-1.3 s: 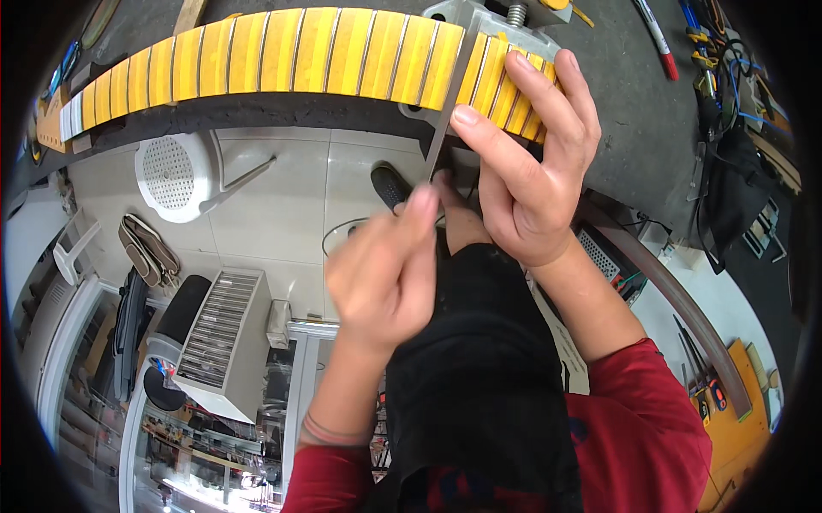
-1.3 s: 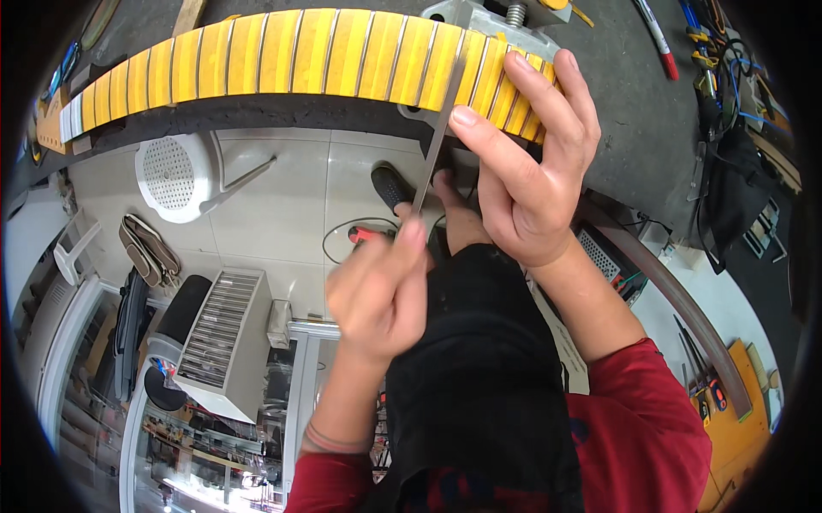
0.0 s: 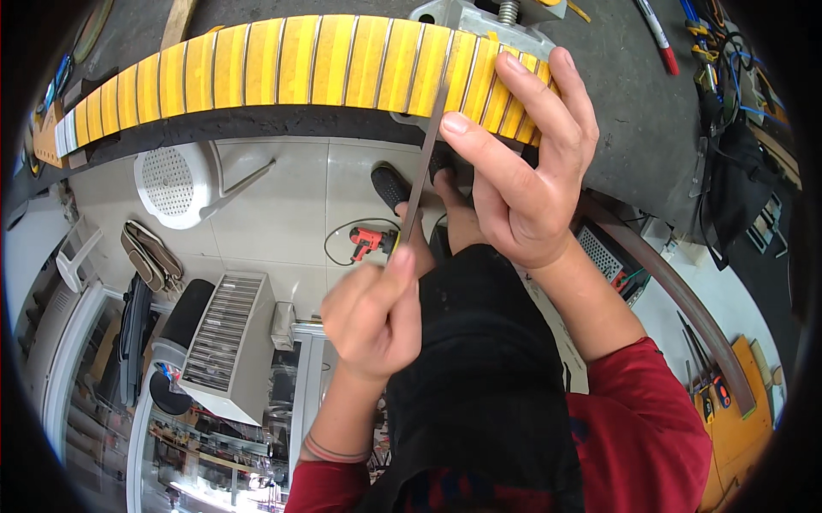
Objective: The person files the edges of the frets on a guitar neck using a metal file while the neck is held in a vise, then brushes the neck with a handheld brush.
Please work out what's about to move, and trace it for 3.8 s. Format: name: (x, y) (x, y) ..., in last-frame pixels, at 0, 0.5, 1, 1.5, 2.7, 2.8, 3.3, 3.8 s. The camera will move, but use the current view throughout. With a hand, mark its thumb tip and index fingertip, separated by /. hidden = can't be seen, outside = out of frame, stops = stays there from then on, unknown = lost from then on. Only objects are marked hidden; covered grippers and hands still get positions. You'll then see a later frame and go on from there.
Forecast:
slim metal file: (420, 177) (439, 94) (411, 213) (411, 212) (422, 169) (439, 87) (408, 196) (413, 185)
left hand: (400, 255)/(406, 234) (409, 225)/(416, 192) (389, 284)/(402, 269) (389, 282)/(397, 264) (409, 257)/(407, 216) (418, 222)/(417, 171) (401, 290)/(392, 252) (402, 272)/(399, 219)

